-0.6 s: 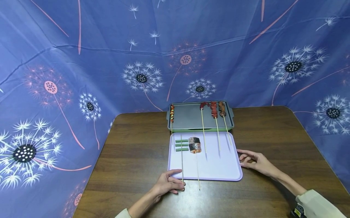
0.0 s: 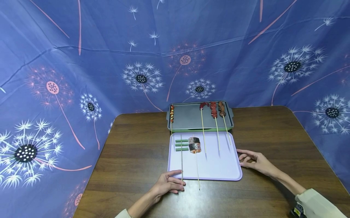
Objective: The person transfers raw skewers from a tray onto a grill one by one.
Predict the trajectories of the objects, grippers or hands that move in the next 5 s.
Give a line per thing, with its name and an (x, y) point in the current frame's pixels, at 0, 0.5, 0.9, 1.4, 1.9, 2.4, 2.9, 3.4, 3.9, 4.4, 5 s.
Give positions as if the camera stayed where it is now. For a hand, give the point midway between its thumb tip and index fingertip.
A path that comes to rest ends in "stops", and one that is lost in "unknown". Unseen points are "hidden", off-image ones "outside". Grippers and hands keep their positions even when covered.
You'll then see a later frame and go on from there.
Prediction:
green vegetable skewer: (182, 146) (181, 145) (183, 143) (186, 142) (184, 133) (184, 123) (181, 115) stops
left hand: (186, 181) (185, 181) (186, 181) (187, 181) (187, 170) (187, 156) (186, 143) (186, 139) (185, 138) (184, 140) (186, 164)

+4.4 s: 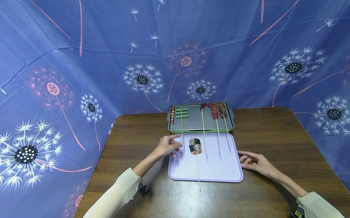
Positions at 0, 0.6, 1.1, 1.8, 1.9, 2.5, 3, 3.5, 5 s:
silver-skinned fish skewer: (195, 147) (195, 147) (195, 147) (195, 147) (195, 147) (195, 147) (195, 146) (194, 145) (194, 117)
left hand: (184, 141) (187, 165) (200, 182) (203, 182) (204, 181) (203, 180) (202, 181) (200, 182) (198, 143)

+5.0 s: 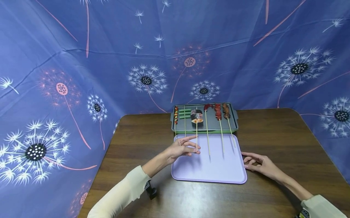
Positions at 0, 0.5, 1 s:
left hand: (201, 143) (201, 135) (201, 133)

